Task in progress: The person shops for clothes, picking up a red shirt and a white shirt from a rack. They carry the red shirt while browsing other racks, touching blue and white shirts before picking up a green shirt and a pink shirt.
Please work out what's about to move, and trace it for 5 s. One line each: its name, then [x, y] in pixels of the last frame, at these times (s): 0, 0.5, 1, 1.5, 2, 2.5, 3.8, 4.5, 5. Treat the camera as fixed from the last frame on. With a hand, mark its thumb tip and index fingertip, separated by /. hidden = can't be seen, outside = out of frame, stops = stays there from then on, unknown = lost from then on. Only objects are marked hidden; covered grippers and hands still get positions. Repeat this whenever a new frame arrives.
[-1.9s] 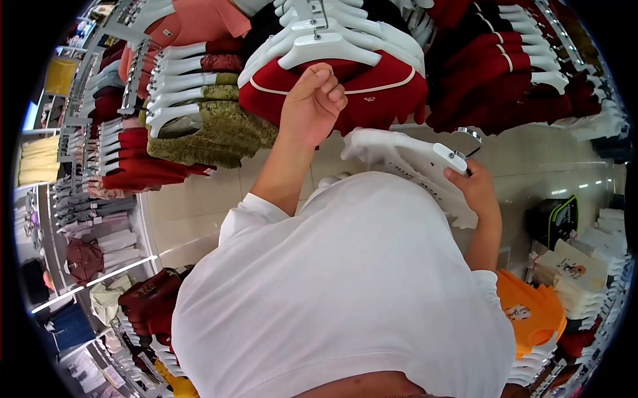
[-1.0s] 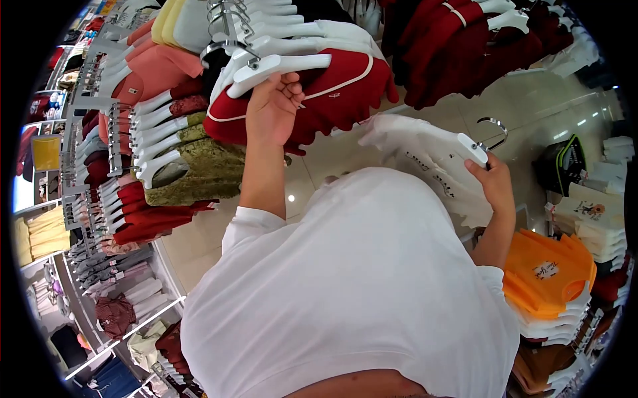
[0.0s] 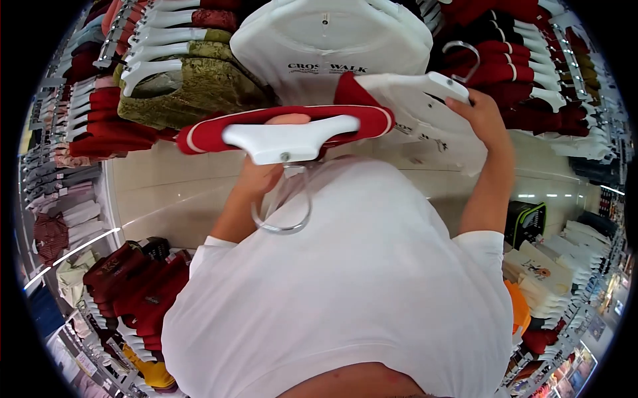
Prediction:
red shirt with white trim on a hanger: [287, 124] [260, 158] [258, 151] [263, 148] [255, 138] [248, 128] [237, 111] [367, 153] [475, 214]
white CROSS WALK T-shirt on a hanger: [424, 124] [358, 77] [345, 70] [339, 74] stops
left hand: [287, 146]/[299, 116] [282, 177]/[291, 144] [289, 168]/[299, 138] [303, 163]/[312, 139] unknown
right hand: [449, 101]/[452, 100] [388, 36]/[399, 39] [369, 16]/[388, 27] [362, 17]/[366, 15] outside outside outside [452, 163]/[446, 146] [491, 252]/[487, 235]

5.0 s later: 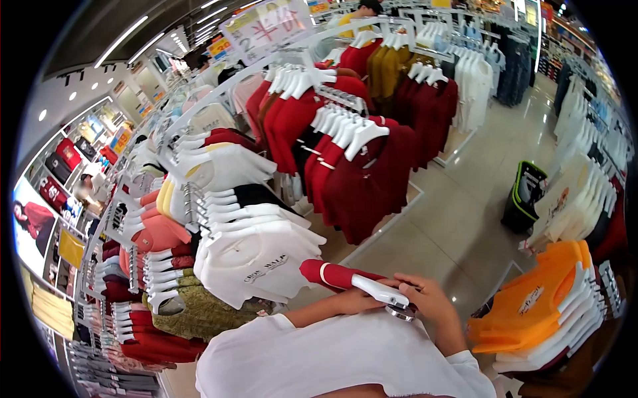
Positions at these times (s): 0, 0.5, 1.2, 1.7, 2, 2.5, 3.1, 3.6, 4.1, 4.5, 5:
red shirt with white trim on a hanger: [351, 280] [381, 260] [391, 192] [386, 190] [391, 197] [417, 166] [390, 156] [384, 168] [390, 172] [388, 169] [382, 168]
maroon collared shirt on a hanger: [369, 181] [369, 181] [369, 181] [372, 162] [379, 154] [442, 137] [477, 147] [473, 158] [475, 162] [475, 167] [470, 172]
left hand: [389, 304]/[402, 286] [418, 280]/[430, 266] [421, 177]/[419, 171] [406, 175]/[397, 169] [403, 175]/[394, 171] [402, 128]/[394, 131] [372, 120]/[371, 122] [359, 131]/[360, 131] [367, 135]/[367, 136] [371, 139]/[374, 141] [417, 162]/[421, 166]
right hand: [401, 287]/[396, 278] [438, 269]/[433, 257] [451, 188]/[450, 180] [383, 137]/[379, 128] [383, 128]/[380, 123] [447, 126]/[446, 122] [494, 140]/[494, 137] [496, 147]/[496, 144] [497, 152]/[497, 148] [496, 157]/[497, 153] [489, 158]/[489, 153]

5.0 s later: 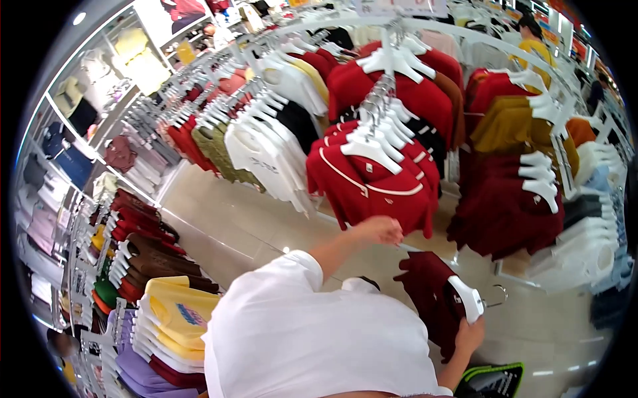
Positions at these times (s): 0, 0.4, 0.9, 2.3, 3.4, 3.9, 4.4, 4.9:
maroon collared shirt on a hanger: [437, 298] [435, 288] [444, 300] [489, 304] [526, 227] stops
left hand: [396, 223]/[399, 231] [416, 283]/[415, 283] [427, 299]/[439, 280] [473, 263]/[475, 250] [505, 210]/[501, 198] stops
right hand: [465, 319]/[475, 317] [462, 307]/[471, 304] [462, 320]/[470, 314] [515, 299]/[523, 296] [546, 221]/[551, 221] [550, 224]/[555, 221] stops

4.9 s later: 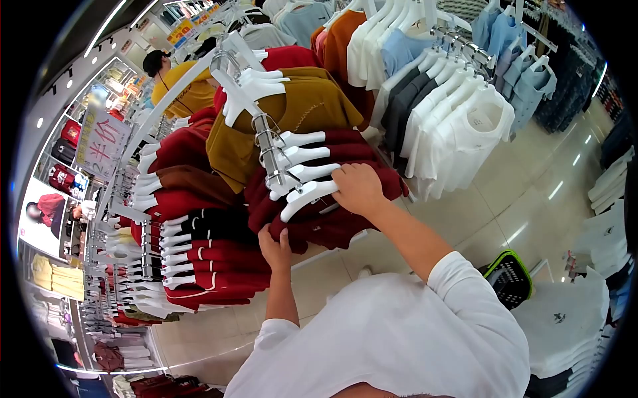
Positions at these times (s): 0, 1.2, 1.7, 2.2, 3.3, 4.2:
left hand: [285, 228]/[270, 224] [278, 231]/[272, 225] [300, 217]/[284, 206] [292, 214]/[283, 207] [284, 219]/[274, 209] [283, 222]/[270, 213]
right hand: [339, 189]/[342, 183] [337, 196]/[342, 184] [348, 201]/[362, 184] [345, 197]/[361, 184] [348, 196]/[364, 180] [351, 196]/[365, 178]

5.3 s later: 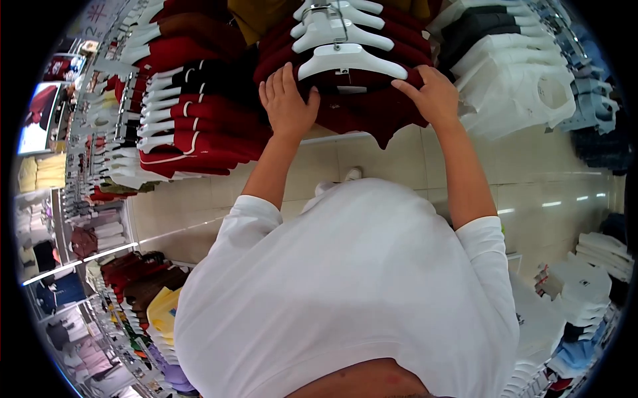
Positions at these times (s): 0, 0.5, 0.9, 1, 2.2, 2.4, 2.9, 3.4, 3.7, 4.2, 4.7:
maroon collared shirt on a hanger: [357, 105] [349, 103] [345, 100] [344, 100] [365, 106] [369, 106] [378, 109] [365, 107] [360, 104] [352, 101] [353, 99]
left hand: [312, 89]/[290, 63] [310, 84]/[291, 63] [306, 86]/[291, 64] [307, 86]/[292, 64] [314, 93]/[292, 68] [316, 97]/[297, 70] [312, 95]/[298, 69] [300, 92]/[293, 72] [294, 87]/[287, 67] [318, 68]/[297, 33] [335, 63]/[325, 29]
right hand: [395, 82]/[419, 76] [404, 87]/[422, 77] [416, 84]/[420, 76] [420, 84]/[421, 76] [441, 74]/[437, 87] [435, 72]/[435, 85] [433, 72]/[435, 81] [404, 86]/[418, 69] [400, 88]/[412, 68] [337, 47]/[361, 7] [301, 18]/outside

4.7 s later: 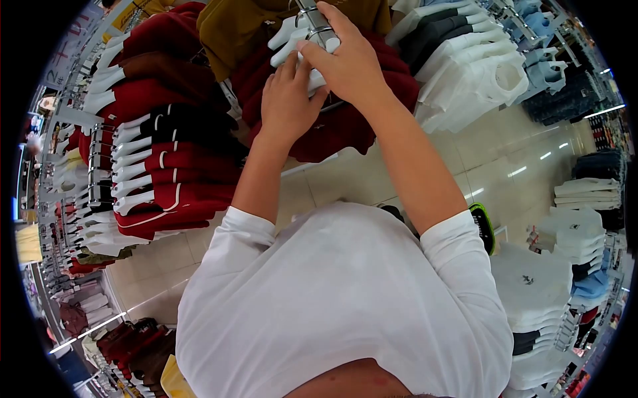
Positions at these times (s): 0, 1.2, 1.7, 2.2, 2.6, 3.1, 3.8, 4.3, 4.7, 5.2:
maroon collared shirt on a hanger: [329, 124] [347, 123] [347, 125] [345, 125] [327, 129] [312, 119] stops
left hand: [324, 90]/[312, 56] [296, 99]/[302, 68] [296, 101]/[300, 69] [303, 104]/[297, 74] [328, 98]/[317, 70] [385, 97]/[377, 72] [516, 80]/[506, 72] [507, 63]/[508, 66] [511, 64]/[512, 66] [538, 83]/[530, 75]
right hand: [305, 45]/[325, 4] [298, 41]/[321, 9] [298, 42]/[320, 11] [301, 37]/[316, 6] [301, 44]/[325, 6] [374, 60]/[381, 9] [520, 124]/[518, 114] [520, 124]/[515, 120] [523, 116]/[519, 114] [537, 106]/[542, 98]

